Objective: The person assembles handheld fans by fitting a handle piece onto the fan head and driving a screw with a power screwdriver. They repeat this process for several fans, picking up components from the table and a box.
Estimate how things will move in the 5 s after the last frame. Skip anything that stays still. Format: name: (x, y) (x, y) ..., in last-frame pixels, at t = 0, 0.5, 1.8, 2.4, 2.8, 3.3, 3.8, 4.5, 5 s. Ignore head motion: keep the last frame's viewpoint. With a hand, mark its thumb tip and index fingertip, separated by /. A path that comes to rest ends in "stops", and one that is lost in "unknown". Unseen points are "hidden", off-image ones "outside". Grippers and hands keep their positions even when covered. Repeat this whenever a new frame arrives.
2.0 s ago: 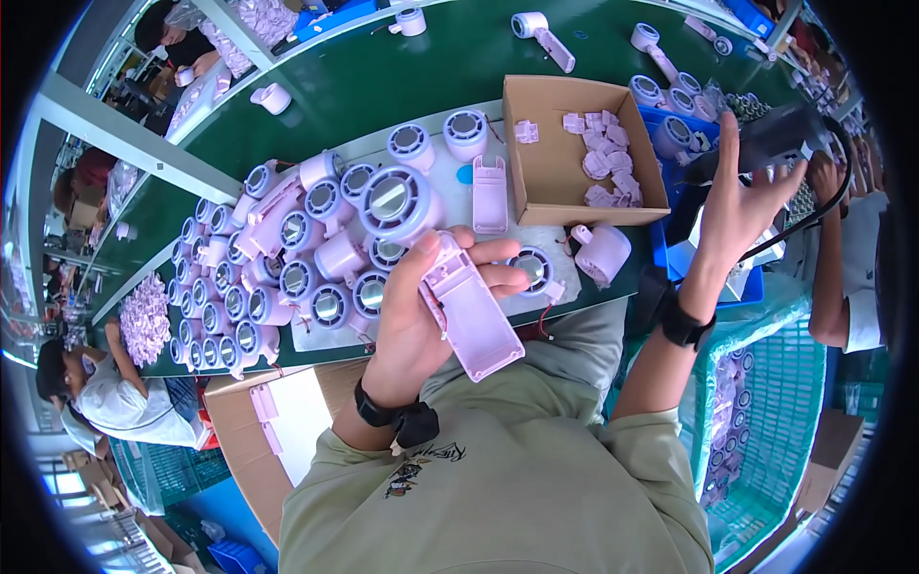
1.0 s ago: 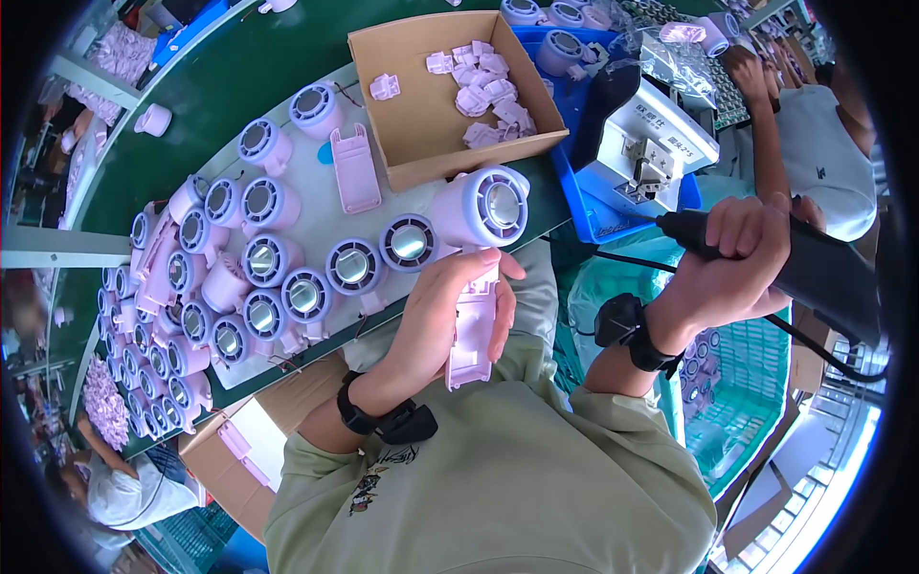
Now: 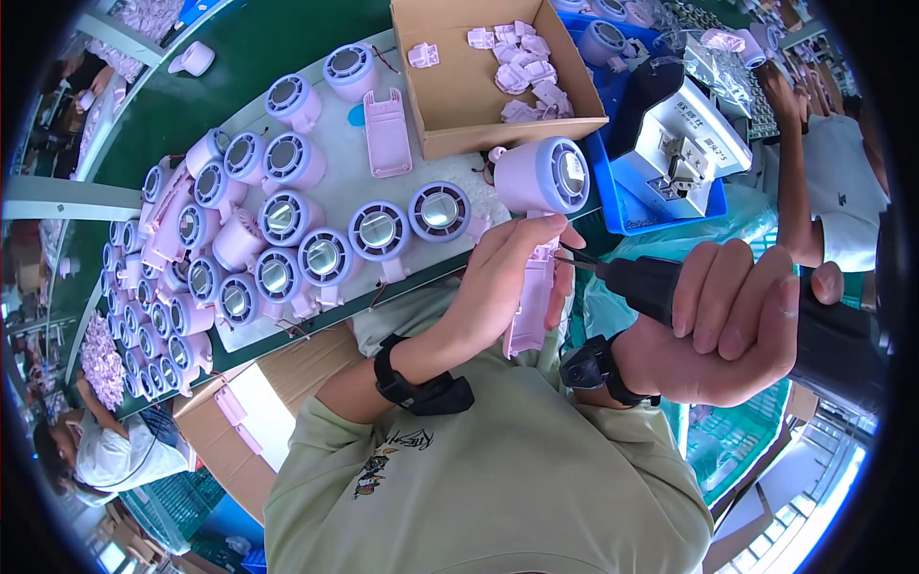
black power screwdriver: (747, 311) (750, 310) (817, 278) (793, 188) (754, 117) (691, 12) stops
lilac handheld fan with handle: (538, 232) (546, 236) (368, 46) outside stops
lilac round fan head: (535, 174) (535, 174) (535, 174) (535, 174) (535, 174) (527, 173) (513, 226) (446, 249) (344, 188)
pink fan handle shell: (386, 135) (386, 135) (386, 135) (386, 135) (389, 140) (360, 139) (440, 325) (388, 333) (346, 325)
left hand: (549, 217)/(577, 249) (557, 223)/(585, 257) (398, 23)/(403, 65) outside/(355, 12) (392, 134)/(358, 126) (390, 153)/(389, 111) (477, 326)/(504, 294) (435, 314)/(456, 303) (258, 263)/(411, 219)
right hand: (798, 298)/(820, 272) (788, 282)/(810, 256) (809, 258)/(811, 228) (721, 155)/(725, 135) (682, 108)/(706, 86) (522, 201)/(556, 161) (520, 271)/(534, 199) (481, 278)/(442, 233) (512, 85)/(515, 56)

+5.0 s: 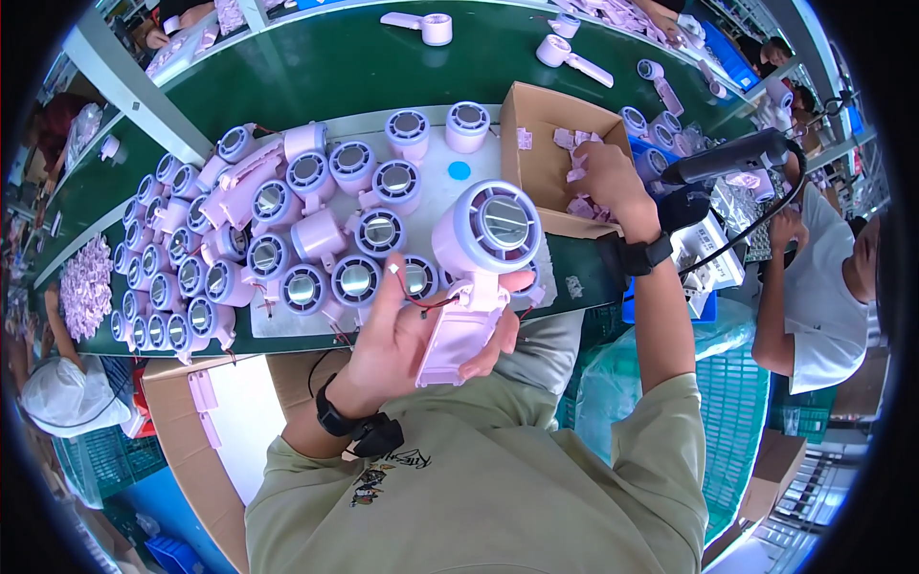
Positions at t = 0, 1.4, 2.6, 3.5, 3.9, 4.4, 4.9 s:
black power screwdriver: (725, 158) (725, 158) (725, 158) (795, 330) (787, 333) (789, 323) (786, 312)
lilac round fan head: (490, 230) (524, 226) (502, 271) (543, 287) (575, 296) (577, 295) (577, 303)
pink fan handle shell: (459, 336) (525, 326) (541, 340) (544, 378) (555, 378) stops
small pink plastic clip: hidden (533, 278) hidden (539, 342) (561, 346) stops
left hand: (404, 260)/(518, 270) (527, 309)/(542, 273) (523, 315)/(541, 278) (531, 322)/(554, 339) (564, 329)/(573, 342) (565, 329)/(574, 344) (565, 335)/(572, 350)
right hand: (575, 186)/(583, 162) (539, 300)/(537, 277) (524, 332)/(518, 313) (772, 281)/(784, 280) (772, 295)/(779, 291) (783, 301)/(791, 298) (775, 276)/(784, 275)

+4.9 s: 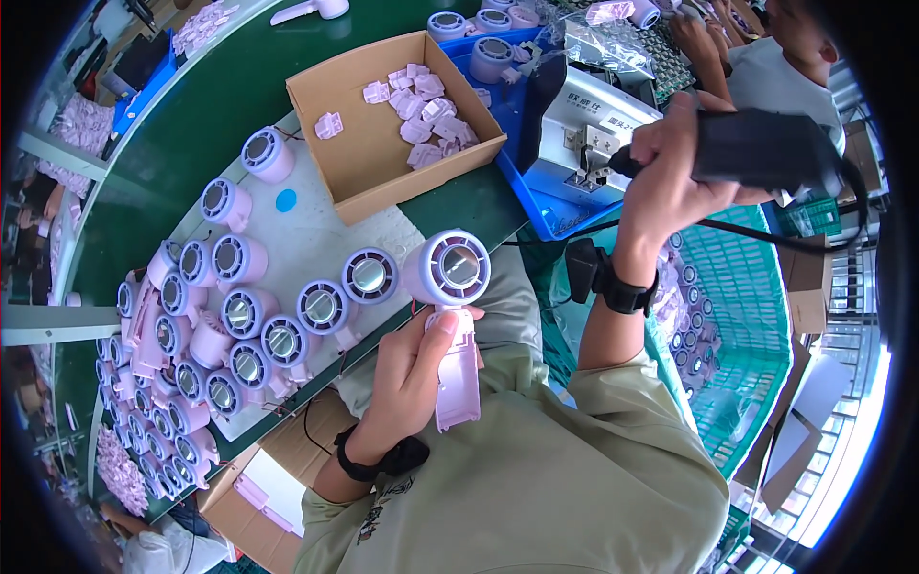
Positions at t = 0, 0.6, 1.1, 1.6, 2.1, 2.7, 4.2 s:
black power screwdriver: (732, 151) (662, 285) (623, 254) (612, 251) (613, 258) (606, 263) (545, 353)
lilac round fan head: (448, 268) (449, 227) (453, 239) (455, 242) (438, 237) (439, 241) (437, 234)
pink fan handle shell: (457, 373) (469, 334) (465, 341) (463, 343) (466, 347) stops
small pink plastic clip: (457, 327) (472, 283) (473, 295) (472, 297) (465, 289) stops
left hand: (445, 317)/(477, 317) (452, 273)/(482, 282) (454, 287)/(475, 282) (459, 289)/(474, 280) (444, 278)/(479, 283) stops
right hand: (692, 103)/(705, 95) (745, 224)/(730, 180) (681, 172)/(637, 113) (678, 166)/(623, 102) (673, 152)/(610, 95) (660, 164)/(597, 98) (696, 327)/(663, 265)

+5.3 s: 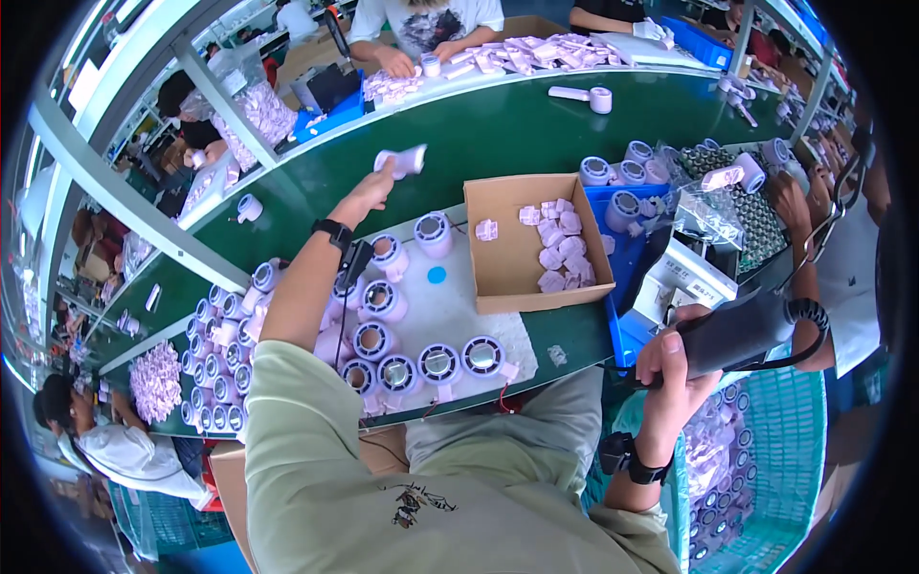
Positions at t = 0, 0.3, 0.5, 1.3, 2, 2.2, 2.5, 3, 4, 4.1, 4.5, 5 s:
black power screwdriver: (725, 334) (700, 299) (685, 278) (576, 235) stops
pink fan handle shell: (412, 159) (431, 148) (431, 148) (431, 148) (431, 148) (431, 148) (431, 148) (431, 148) hidden hidden hidden hidden
lilac round fan head: (432, 232) (432, 232) (432, 232) (434, 230) (457, 345) (445, 355) (413, 337) (423, 327) (462, 335) (462, 337) (430, 353) (374, 332)
pink fan handle shell: hidden hidden (274, 292) (279, 291) (420, 416) (419, 421) (396, 408) (418, 405) (470, 418) (469, 415) (477, 408) (428, 401)
small pink plastic clip: (487, 230) (487, 230) (487, 230) (487, 230) (487, 230) (487, 230) (487, 230) (467, 219) (476, 383) (478, 386) (471, 393) (421, 366)
left hand: (394, 162)/(390, 180) (374, 199)/(365, 214) (293, 273)/(281, 276) (299, 275)/(295, 275) (450, 393)/(471, 404) (449, 398)/(473, 406) (392, 405)/(455, 376) (404, 373)/(474, 356) (476, 405)/(502, 365) (477, 398)/(504, 358) (461, 391)/(504, 363) (406, 348)/(446, 343)
right hand: (670, 330)/(681, 304) (680, 289)/(700, 263) (670, 273)/(696, 248) (433, 240)/(437, 206) (493, 369)/(450, 371) (479, 364)/(428, 358) (511, 227)/(500, 213) (482, 228)/(477, 201) (481, 411)/(475, 387) (492, 395)/(487, 380) (478, 404)/(463, 423) (612, 232)/(686, 212)

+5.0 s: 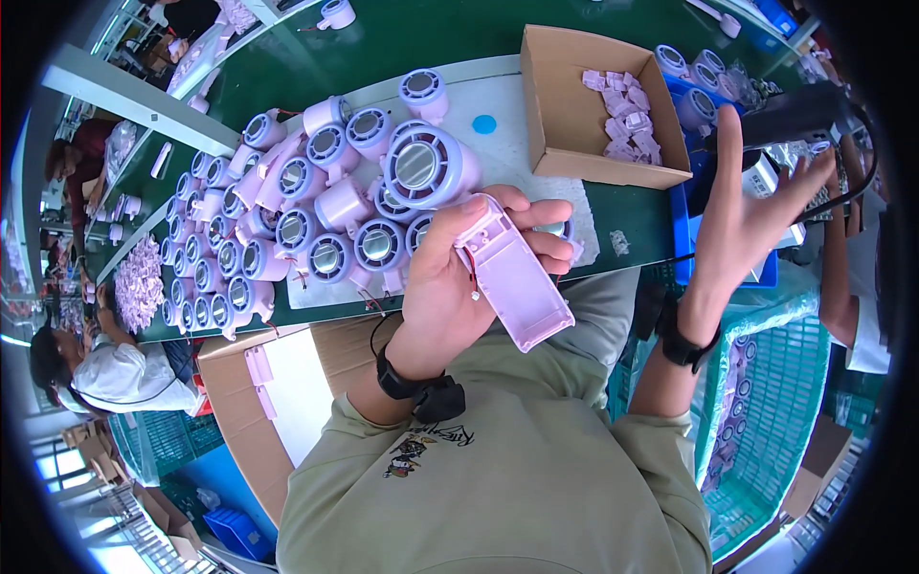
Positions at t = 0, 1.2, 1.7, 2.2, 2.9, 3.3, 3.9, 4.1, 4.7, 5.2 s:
black power screwdriver: (783, 116) (812, 346) (766, 339) (762, 345) (795, 226) (779, 175) (780, 118) stops
lilac round fan head: (429, 168) (602, 222) (615, 223) (627, 217) outside outside stops
pink fan handle shell: (517, 281) (574, 328) (590, 335) (602, 340) (474, 31) (522, 3) stops
small pink plastic clip: (484, 230) (596, 283) (611, 286) (621, 288) hidden hidden hidden hidden hidden hidden
lilac round fan head: (553, 230) (553, 230) (553, 230) (553, 230) (553, 230) (553, 230) (546, 228) (576, 220) (585, 195) (539, 230)
pink fan handle shell: hidden hidden hidden hidden hidden hidden (257, 167) (261, 161) (445, 314) (517, 314)
left hand: (462, 203)/(522, 201) (601, 267)/(623, 293) (623, 264)/(641, 294) (638, 262)/(649, 297) (467, 21)/(451, 29) (320, 145)/(303, 142) (301, 142)/(293, 136) (297, 139)/(294, 132) (468, 280)/(485, 280) (540, 285)/(560, 291)
right hand: (729, 120)/(799, 135) (848, 332)/(855, 305) (803, 351)/(817, 311) (816, 382)/(838, 327) (752, 217)/(772, 192) (745, 181)/(788, 177) (541, 254)/(546, 201) (567, 246)/(585, 194) (580, 208)/(604, 173) (598, 169)/(610, 151)

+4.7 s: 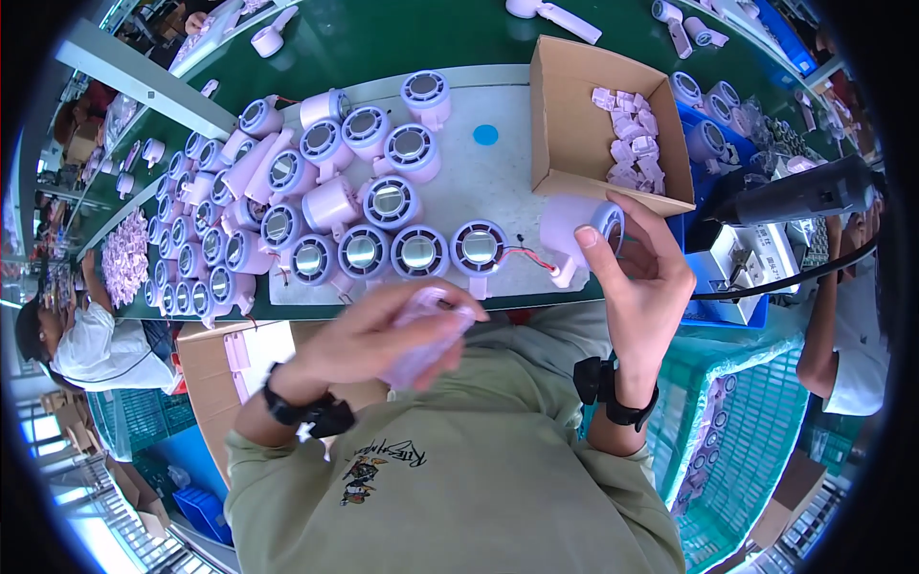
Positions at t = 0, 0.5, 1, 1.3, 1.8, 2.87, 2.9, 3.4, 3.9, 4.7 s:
black power screwdriver: (790, 194) (790, 194) (790, 194) (790, 194) (790, 194) (790, 194) (790, 194) (822, 243) (835, 318) (749, 394)
lilac round fan head: (582, 227) (529, 256) (495, 230) (505, 232) (542, 214) (479, 263) (470, 256) (507, 274) (587, 283) (608, 256)
pink fan handle shell: (424, 334) (497, 339) (463, 337) (507, 341) (545, 325) (529, 340) (526, 333) (523, 368) (544, 373) (578, 362)
small pink plastic clip: hidden hidden (631, 189) (634, 181) (548, 269) (513, 308) (509, 303) (537, 325) (558, 342) (595, 323)
left hand: (450, 303)/(468, 301) (524, 314)/(544, 317) (409, 278)/(534, 275) (506, 314)/(556, 269) (542, 304)/(566, 256) (517, 303)/(550, 285) (510, 297)/(541, 282) (527, 317)/(547, 324) (578, 323)/(587, 342) (612, 293)/(628, 318)
right hand: (574, 237)/(604, 202) (598, 199)/(613, 179) (628, 190)/(623, 178) (634, 197)/(632, 178) (564, 308)/(572, 288) (523, 334)/(512, 300) (536, 321)/(547, 273) (783, 193)/(797, 192) (820, 271)/(829, 271) (766, 377)/(796, 355)

